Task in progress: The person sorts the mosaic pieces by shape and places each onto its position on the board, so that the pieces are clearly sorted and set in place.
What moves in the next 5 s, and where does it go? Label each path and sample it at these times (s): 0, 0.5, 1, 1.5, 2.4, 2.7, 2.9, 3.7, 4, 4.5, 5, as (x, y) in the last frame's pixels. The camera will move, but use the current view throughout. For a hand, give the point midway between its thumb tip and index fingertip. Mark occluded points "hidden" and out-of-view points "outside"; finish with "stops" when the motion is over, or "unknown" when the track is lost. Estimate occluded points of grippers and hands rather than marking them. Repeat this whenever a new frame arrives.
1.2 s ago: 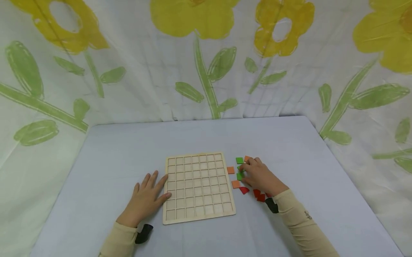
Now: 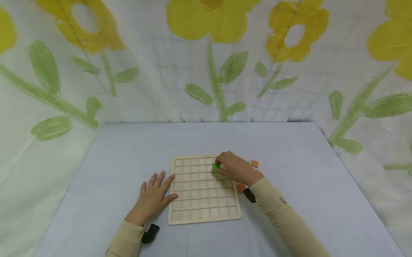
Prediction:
green square tile: (216, 168) (183, 170) (177, 169) stops
orange square tile: (255, 163) (255, 163) (255, 163) (255, 163) (255, 163) (255, 163) (255, 163) (254, 163) (254, 163) (247, 159) (218, 160)
right hand: (214, 169) (180, 171) (174, 172) (174, 172) (205, 164) (234, 164) (245, 164) (253, 164) (253, 164) (244, 162) (216, 162)

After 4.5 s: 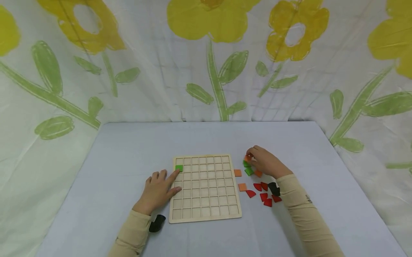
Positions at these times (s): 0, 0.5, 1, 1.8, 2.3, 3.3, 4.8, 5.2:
orange square tile: (247, 158) (219, 159) (194, 167) (188, 168) stops
orange square tile: (258, 173) (258, 173) (258, 173) (258, 173) (258, 173) (258, 173) (209, 162) (197, 166)
right hand: (244, 161) (217, 161) (191, 169) (183, 170) (185, 172) (253, 170) (206, 163) (194, 168)

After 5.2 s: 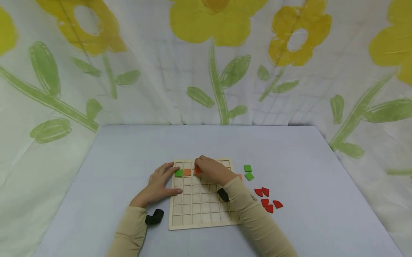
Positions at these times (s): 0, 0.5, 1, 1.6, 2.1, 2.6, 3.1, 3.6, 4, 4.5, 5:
orange square tile: (239, 177) (239, 177) (239, 177) (239, 177) (239, 177) (238, 177) (238, 176) (236, 173) (210, 171) (204, 172) (204, 172)
right hand: (194, 173) (192, 173) (191, 174) (219, 164) (238, 174) (236, 176) (237, 178) (233, 174) (209, 173) (202, 174) (199, 173)

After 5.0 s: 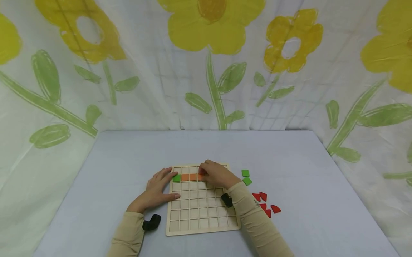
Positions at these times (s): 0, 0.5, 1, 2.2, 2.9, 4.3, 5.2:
orange square tile: (241, 197) (241, 197) (241, 197) (241, 194) (242, 195) (210, 175) (210, 175)
right hand: (197, 178) (201, 176) (237, 186) (241, 196) (239, 196) (206, 178) (206, 177)

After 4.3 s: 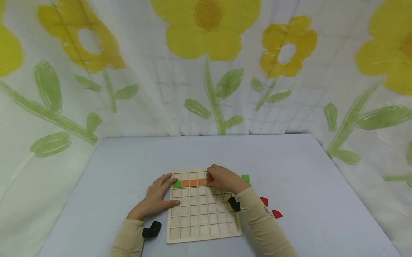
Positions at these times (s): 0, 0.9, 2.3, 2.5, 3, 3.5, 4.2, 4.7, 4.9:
green square tile: (246, 178) (246, 178) (245, 176) (246, 176) (235, 174) (217, 180) stops
right hand: (206, 184) (206, 182) (243, 179) (244, 179) (233, 176) (216, 181) stops

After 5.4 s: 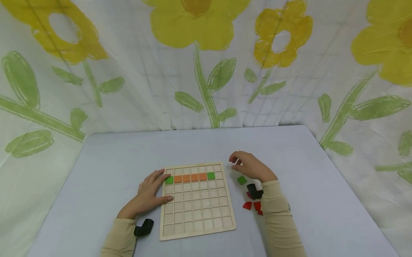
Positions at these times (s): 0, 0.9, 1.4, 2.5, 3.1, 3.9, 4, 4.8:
green square tile: (242, 180) (241, 178) (231, 174) (219, 174) stops
right hand: (228, 166) (239, 182) (229, 176) (215, 176) (214, 175) (213, 175) (214, 174) (251, 195)

